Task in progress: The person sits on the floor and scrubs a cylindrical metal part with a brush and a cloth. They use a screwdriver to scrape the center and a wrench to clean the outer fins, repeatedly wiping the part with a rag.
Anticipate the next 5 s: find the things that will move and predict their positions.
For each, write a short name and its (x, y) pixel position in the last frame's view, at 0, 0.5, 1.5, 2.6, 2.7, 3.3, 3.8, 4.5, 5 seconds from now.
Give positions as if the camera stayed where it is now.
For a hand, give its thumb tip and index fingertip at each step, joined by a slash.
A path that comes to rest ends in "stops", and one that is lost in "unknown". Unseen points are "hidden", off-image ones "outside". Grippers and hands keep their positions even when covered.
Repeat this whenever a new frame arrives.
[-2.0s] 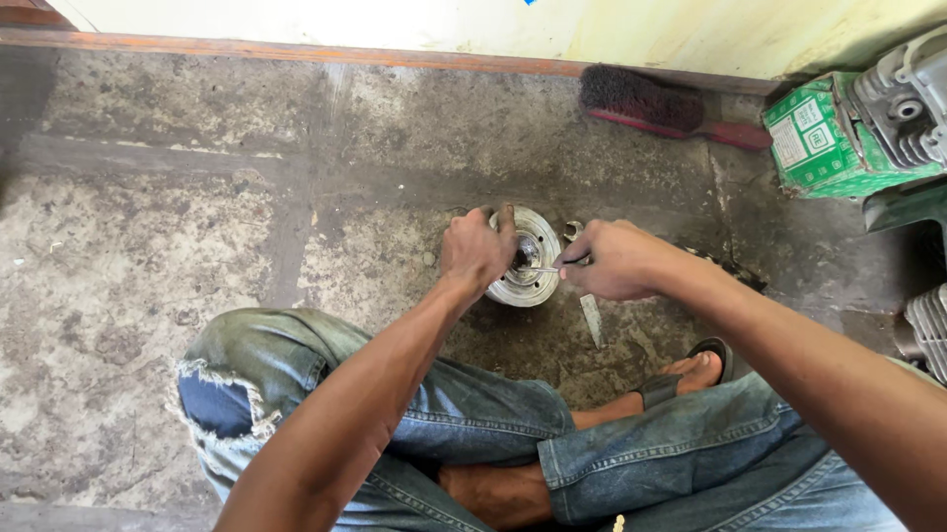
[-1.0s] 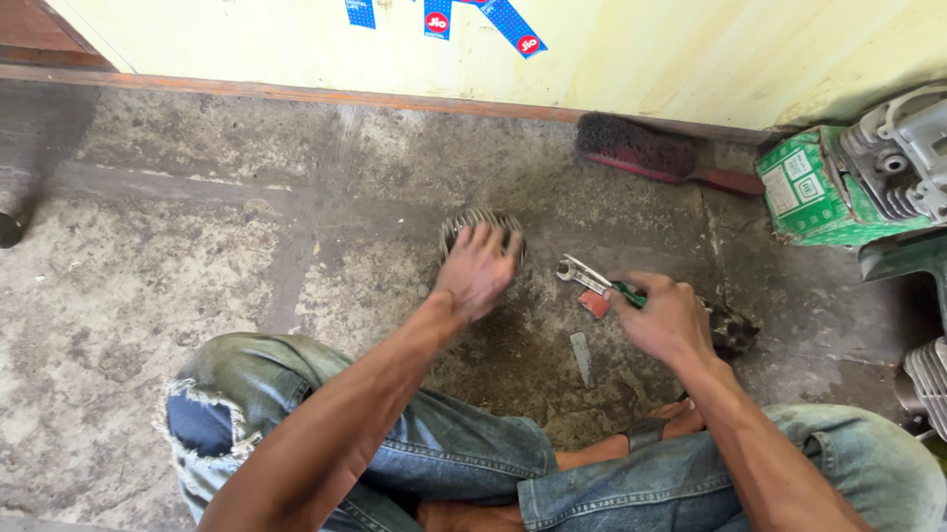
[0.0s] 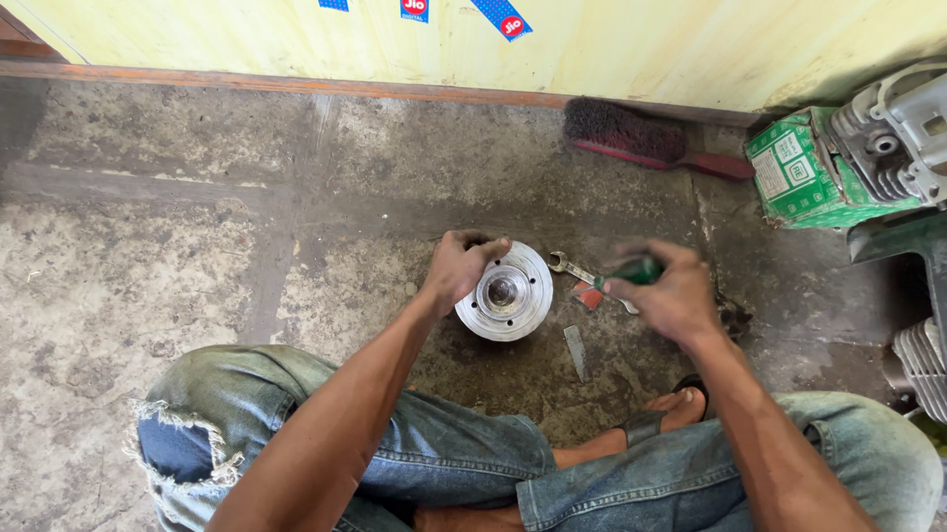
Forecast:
green-handled screwdriver: (621, 275) (604, 259) (570, 225) (565, 234) (585, 224) (545, 245) (561, 228) (546, 249) (574, 239)
left hand: (503, 244)/(495, 253) (508, 248)/(491, 286) (512, 257)/(471, 271) (511, 260)/(478, 281) (510, 263)/(482, 289) (515, 257)/(478, 275) (514, 262)/(482, 285) (514, 259)/(480, 281) (506, 264)/(474, 288)
right hand: (611, 287)/(616, 260) (665, 185)/(631, 218) (638, 168)/(613, 197) (625, 190)/(596, 224) (643, 186)/(613, 219) (583, 189)/(568, 221) (628, 167)/(596, 212) (583, 194)/(566, 222) (639, 183)/(608, 213)

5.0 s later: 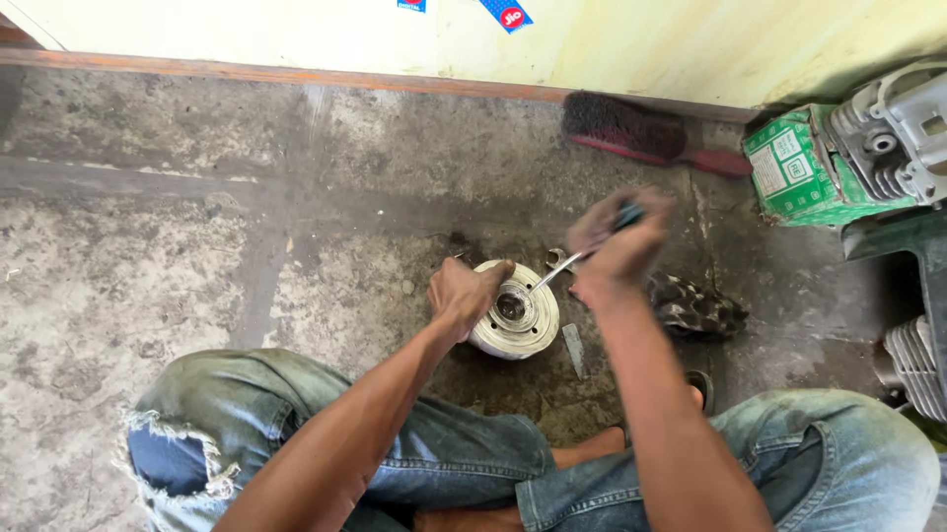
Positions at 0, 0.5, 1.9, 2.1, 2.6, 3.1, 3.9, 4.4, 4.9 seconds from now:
round finned metal cylinder head: (512, 309) (510, 306) (505, 308) (506, 304) (503, 303) (505, 302) (509, 293) (505, 297) (502, 288)
green-handled screwdriver: (587, 250) (617, 245) (599, 424) stops
small flat metal scraper blade: (574, 350) (574, 350) (553, 296) (537, 298) (518, 299) (528, 288) (526, 287) (528, 293) (560, 284)
left hand: (510, 265)/(476, 289) (511, 262)/(472, 285) (512, 260)/(497, 258) (506, 268)/(497, 256) (509, 261)/(487, 246) (514, 258)/(504, 249) (513, 229)/(501, 266) (509, 234)/(498, 258) (487, 216)/(479, 260)
right hand: (652, 186)/(618, 217) (700, 193)/(663, 225) (551, 307)/(549, 293) (530, 306)/(530, 288) (509, 312)/(521, 311) (523, 301)/(535, 300) (525, 298)/(529, 291) (517, 300)/(529, 296) (543, 295)/(539, 281)

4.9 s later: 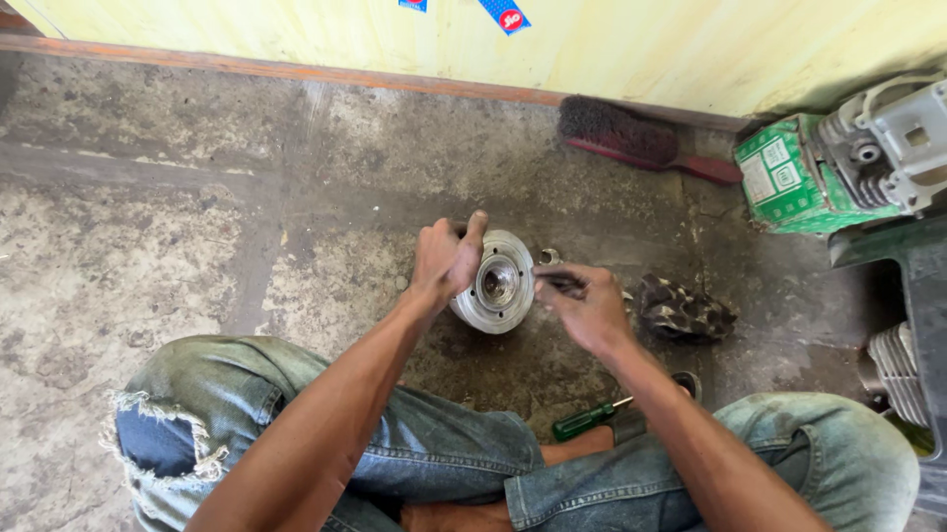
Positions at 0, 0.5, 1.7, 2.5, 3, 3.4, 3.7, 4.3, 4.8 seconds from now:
small flat metal scraper blade: (550, 276) (513, 288) (514, 295) (507, 305) (507, 306) (517, 300) (514, 305) stops
left hand: (480, 210)/(472, 255) (498, 217)/(484, 266) (510, 236)/(501, 248) (511, 239)/(504, 248) (513, 236)/(495, 253) (514, 239)/(496, 257) (512, 233)/(489, 259) (512, 240)/(485, 258) (509, 239)/(485, 265)
right hand: (535, 289)/(531, 276) (526, 298)/(533, 288) (522, 311)/(528, 300) (516, 321)/(520, 313) (517, 323)/(520, 309) (523, 317)/(536, 314) (520, 321)/(530, 313) (514, 321)/(525, 322) (515, 324)/(528, 328)

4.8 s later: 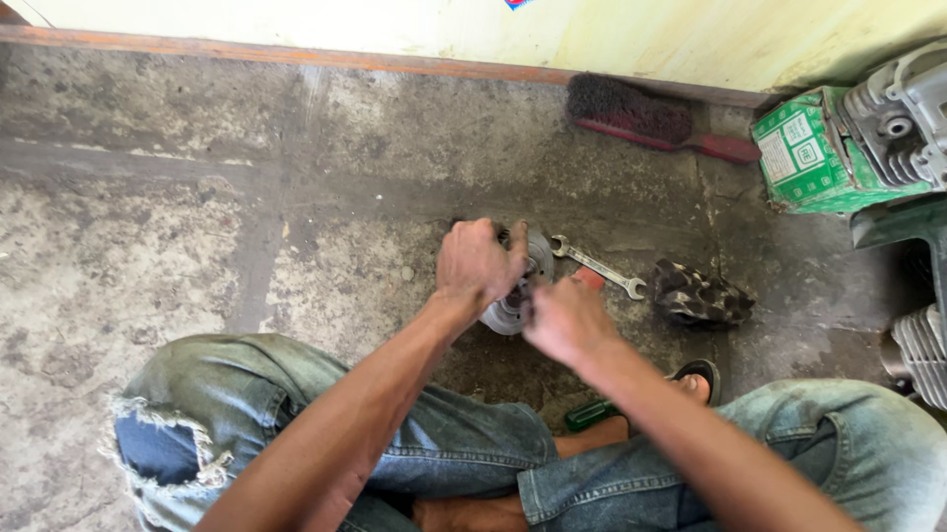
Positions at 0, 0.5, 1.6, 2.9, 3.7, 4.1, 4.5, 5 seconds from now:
round finned metal cylinder head: (512, 282) (511, 283) (516, 284) (513, 286) (511, 282) (507, 254) (490, 257) (500, 255)
small flat metal scraper blade: (528, 296) (525, 288) (523, 297) (521, 294) (549, 276) (553, 269) (560, 254) (576, 245)
left hand: (521, 224)/(495, 252) (524, 227)/(509, 239) (528, 229)/(514, 238) (526, 230)/(518, 244) (521, 226)/(513, 232) (488, 248)/(478, 193) (479, 256)/(458, 245) (504, 251)/(470, 200)
right hand: (528, 311)/(541, 316) (530, 308)/(533, 306) (524, 315)/(520, 326) (516, 311)/(523, 323) (547, 292)/(557, 288) (556, 284)/(565, 263) (565, 267)/(570, 250) (579, 257)/(585, 243)

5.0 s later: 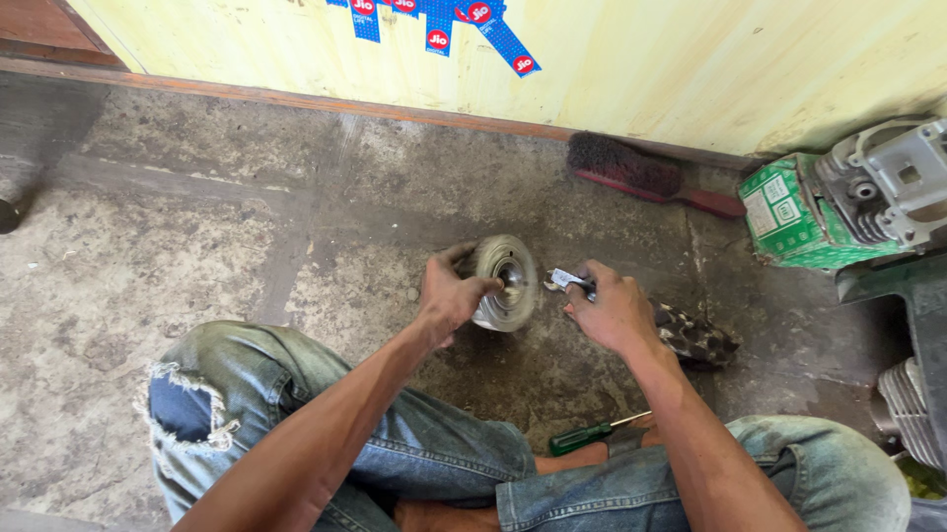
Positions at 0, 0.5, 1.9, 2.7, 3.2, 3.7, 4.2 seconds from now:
round finned metal cylinder head: (502, 284) (472, 252) (503, 309) stops
small flat metal scraper blade: (570, 281) (571, 281) (512, 323) (514, 328) (510, 329) (524, 310) (521, 316)
left hand: (505, 280)/(479, 235) (455, 276)/(491, 254) (522, 258)/(509, 261) (522, 269)/(513, 269) (521, 266)/(513, 263) (515, 256)/(509, 270) (514, 255)/(505, 264)
right hand: (571, 291)/(578, 280) (572, 291)/(581, 278) (515, 325)/(515, 344) (519, 333)/(513, 341) (513, 325)/(505, 336) (520, 313)/(527, 323) (520, 315)/(528, 329)

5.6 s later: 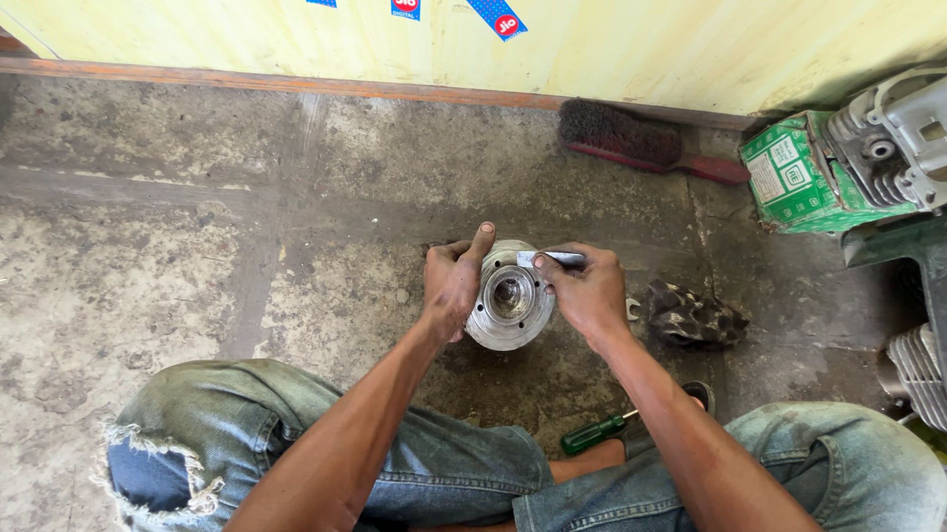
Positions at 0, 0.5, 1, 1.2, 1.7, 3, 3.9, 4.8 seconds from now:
round finned metal cylinder head: (507, 296) (511, 303) (508, 296) (508, 298) (509, 296) (504, 289) (502, 302) (544, 296)
small flat metal scraper blade: (545, 259) (534, 267) (547, 264) (543, 265) (542, 263) (583, 248) (596, 259) (576, 247)
left hand: (489, 226)/(486, 248) (508, 229)/(496, 248) (499, 226)/(490, 249) (499, 227)/(493, 253) (498, 225)/(491, 249) (535, 314)/(524, 254) (494, 360)/(508, 242) (553, 368)/(517, 242)
right hand: (537, 262)/(536, 259) (540, 271)/(538, 264) (550, 269)/(548, 262) (545, 268)/(546, 262) (546, 268)/(547, 262) (580, 251)/(587, 241) (589, 264)/(596, 254) (581, 254)/(571, 263)

